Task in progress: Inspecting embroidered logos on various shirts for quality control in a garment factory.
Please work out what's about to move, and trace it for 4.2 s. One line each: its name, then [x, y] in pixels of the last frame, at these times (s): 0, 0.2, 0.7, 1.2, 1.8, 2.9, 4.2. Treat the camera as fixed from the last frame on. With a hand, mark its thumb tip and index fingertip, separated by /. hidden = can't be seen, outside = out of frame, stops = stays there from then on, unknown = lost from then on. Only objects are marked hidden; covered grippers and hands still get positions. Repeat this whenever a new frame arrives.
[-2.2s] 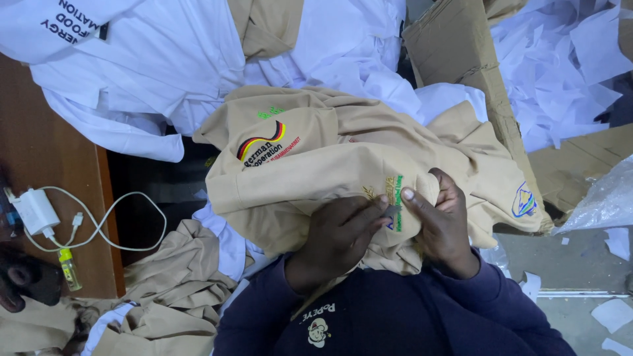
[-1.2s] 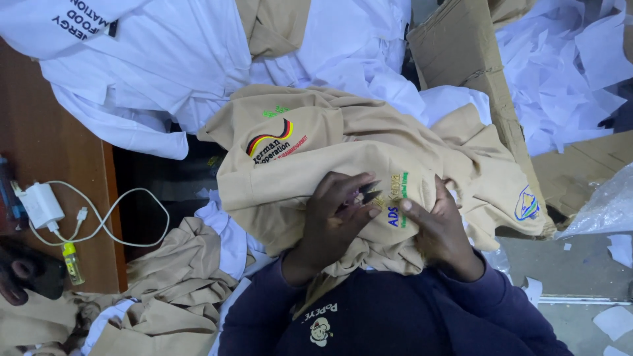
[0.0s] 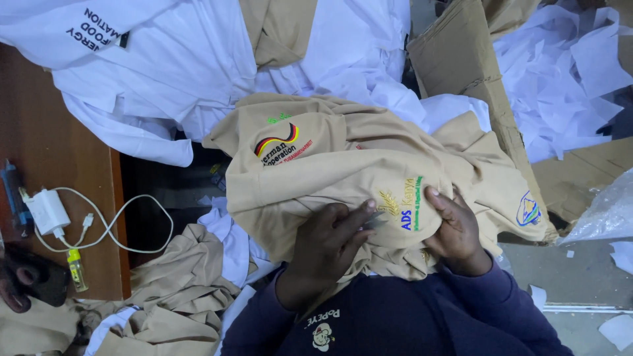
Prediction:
right hand: [427, 196]/[422, 173] [430, 192]/[418, 174] [425, 190]/[403, 181] [431, 194]/[410, 183] [434, 195]/[414, 185] [428, 195]/[406, 188] [431, 199]/[415, 190]

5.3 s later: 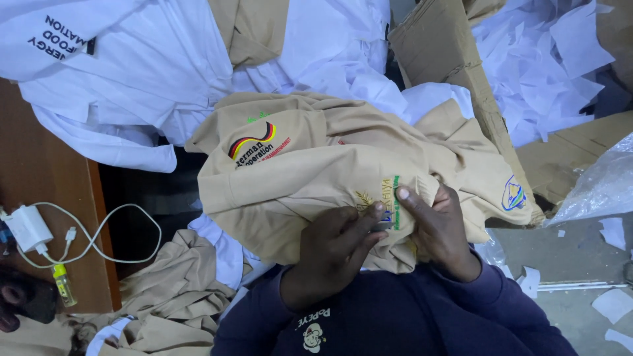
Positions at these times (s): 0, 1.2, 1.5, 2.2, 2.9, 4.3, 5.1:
beige embroidered polo shirt: [331, 173] [331, 174] [332, 173] [334, 175] [347, 174] [337, 191] [344, 191]
small dark thread snips: [381, 225] [383, 229] [381, 227] [385, 224] hidden [300, 236] [271, 225]
left hand: [381, 233]/[380, 207] [384, 234]/[385, 208] [384, 227]/[385, 211] [382, 230]/[386, 209] [283, 218]/[287, 184] [288, 244]/[315, 210] [299, 218]/[305, 212]
right hand: [397, 190]/[390, 177] [394, 192]/[384, 183] [393, 195]/[382, 180] [399, 195]/[383, 179] [525, 110]/[469, 101] [408, 236]/[407, 216] [369, 277]/[380, 249]

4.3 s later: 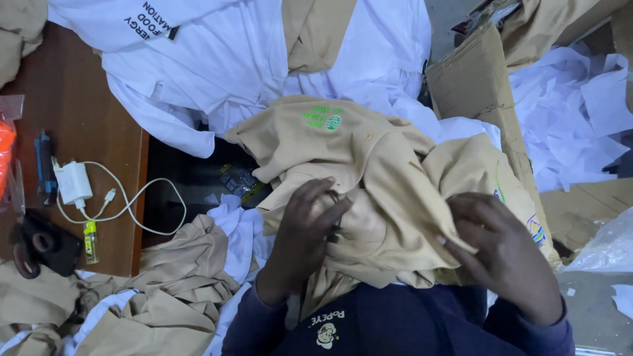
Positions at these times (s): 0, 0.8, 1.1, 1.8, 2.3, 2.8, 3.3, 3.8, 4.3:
small dark thread snips: [333, 229] [308, 215] [319, 218] [335, 210] [387, 230] [390, 233] [389, 232] [382, 231] [391, 250]
left hand: [319, 236]/[353, 207] [335, 213]/[340, 209] [349, 212]/[362, 198] [363, 214]/[338, 187] [380, 240]/[389, 213] [389, 239]/[398, 220] [384, 236]/[394, 217] [377, 241]/[382, 217] [393, 265]/[390, 237]
right hand: [439, 243]/[439, 226] [391, 280]/[404, 256] [406, 203]/[390, 197] [411, 212]/[412, 219] [415, 227]/[398, 210] [408, 229]/[406, 228] [409, 238]/[402, 230] [428, 222]/[407, 212] [411, 224]/[414, 226]

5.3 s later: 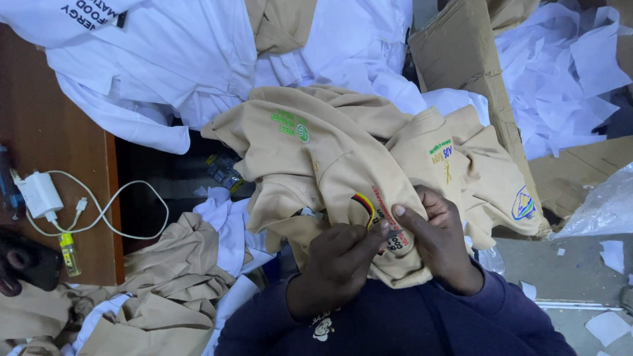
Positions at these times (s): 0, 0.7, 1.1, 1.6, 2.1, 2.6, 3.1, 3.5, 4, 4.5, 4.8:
beige embroidered polo shirt: [356, 174] [355, 173] [354, 176] [368, 182] [347, 168] [348, 171] [352, 165] stops
small dark thread snips: [386, 237] [383, 229] [379, 240] [357, 260] [365, 250] [375, 239] [385, 228] stops
left hand: [381, 242]/[388, 225] [378, 239]/[381, 219] [378, 254]/[378, 228] [355, 255]/[361, 236] [391, 270]/[413, 256] [351, 244]/[364, 232] [381, 234]/[386, 212] [378, 238]/[387, 212] [384, 240]/[390, 213] [377, 238]/[389, 212] [382, 239]/[392, 214]
right hand: [396, 208]/[399, 213] [399, 206]/[399, 208] [403, 229]/[382, 209] [501, 166]/[481, 162] [413, 184]/[432, 211] [391, 203]/[378, 195] [409, 198]/[406, 180] [409, 199]/[406, 180] stops

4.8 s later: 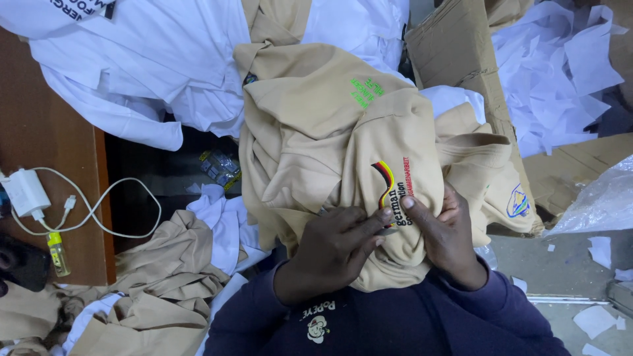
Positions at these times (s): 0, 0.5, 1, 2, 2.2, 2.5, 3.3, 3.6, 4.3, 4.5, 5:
beige embroidered polo shirt: [348, 162] [355, 160] [352, 162] [352, 156] [355, 154] [361, 154] [359, 153] [356, 155] [356, 172] [365, 170] [326, 188]
left hand: [380, 237]/[391, 212] [375, 231]/[385, 213] [377, 238]/[386, 211] [384, 238]/[393, 212] [384, 236]/[392, 212] [386, 236]/[392, 215] [383, 235]/[390, 214] [372, 233]/[390, 214] [343, 173]/[345, 145] [376, 246]/[403, 226] [388, 226]/[416, 212]
right hand: [403, 200]/[406, 179] [402, 203]/[402, 185] [406, 206]/[405, 189] [407, 208]/[404, 189] [407, 208]/[401, 191] [408, 207]/[399, 187] [408, 208]/[398, 190] [407, 208]/[399, 189] [395, 248]/[390, 213] [401, 250]/[397, 202] [468, 192]/[488, 185]

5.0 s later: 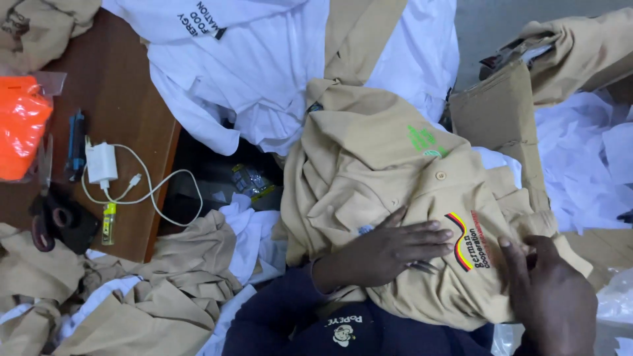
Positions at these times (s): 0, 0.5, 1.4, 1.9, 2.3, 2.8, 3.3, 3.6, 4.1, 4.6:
beige embroidered polo shirt: [401, 203] [364, 197] [347, 176] [367, 307] stops
small dark thread snips: [422, 266] [363, 186] [289, 82] [373, 274] [356, 251] hidden hidden hidden [316, 188] [375, 225]
white embroidered polo shirt: [237, 42] [237, 42] [234, 20] [312, 115] [372, 157] [368, 172] [388, 179] [390, 169] [387, 176] [390, 177]
left hand: [421, 260]/[450, 252] [363, 186]/[382, 169] [283, 69]/[284, 78] [384, 261]/[383, 266] [379, 243]/[372, 221] [366, 264]/[366, 238] [323, 218]/[326, 213] [319, 180]/[306, 159] [323, 177]/[327, 166] [390, 234]/[384, 196]
right hand: [501, 244]/[519, 242] [422, 233]/[436, 194] [367, 227]/[362, 197] [418, 203]/[396, 196] [522, 174]/[500, 146] [489, 194]/[513, 185] [478, 208]/[476, 201] [485, 206]/[517, 179] [464, 241]/[444, 219] [476, 248]/[476, 216]

